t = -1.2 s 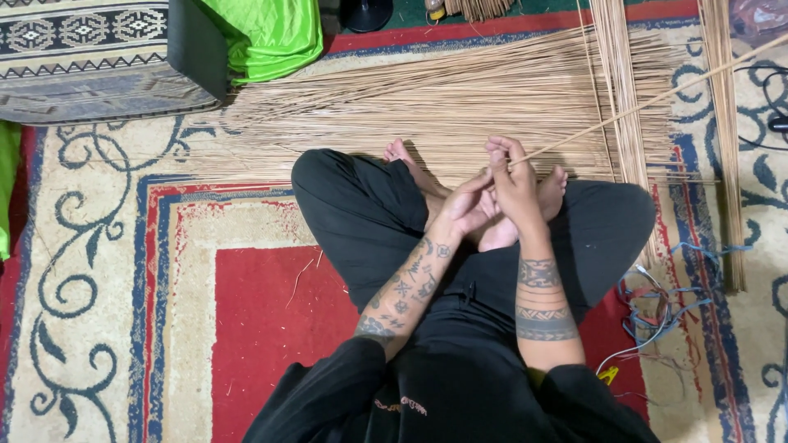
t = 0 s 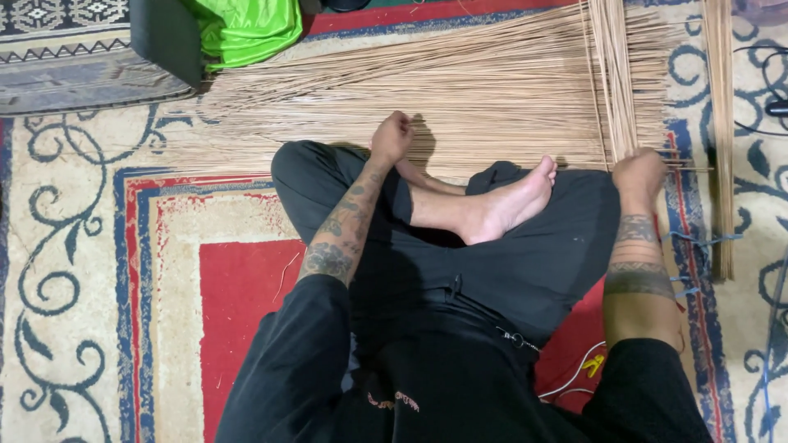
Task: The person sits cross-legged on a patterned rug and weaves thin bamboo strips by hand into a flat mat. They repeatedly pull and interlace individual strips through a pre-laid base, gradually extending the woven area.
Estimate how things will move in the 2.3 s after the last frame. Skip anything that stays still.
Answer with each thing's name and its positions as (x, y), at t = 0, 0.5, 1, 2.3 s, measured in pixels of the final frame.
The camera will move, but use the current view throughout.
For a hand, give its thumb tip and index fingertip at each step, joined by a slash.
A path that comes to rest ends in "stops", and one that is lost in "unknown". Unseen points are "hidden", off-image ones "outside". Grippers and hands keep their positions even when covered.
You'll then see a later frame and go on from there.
left hand: (410, 128)/(409, 121) (432, 141)/(435, 133) (428, 146)/(432, 142) (436, 134)/(445, 120)
right hand: (632, 156)/(629, 156) (632, 149)/(638, 150) (495, 112)/(491, 102) (475, 123)/(474, 121)

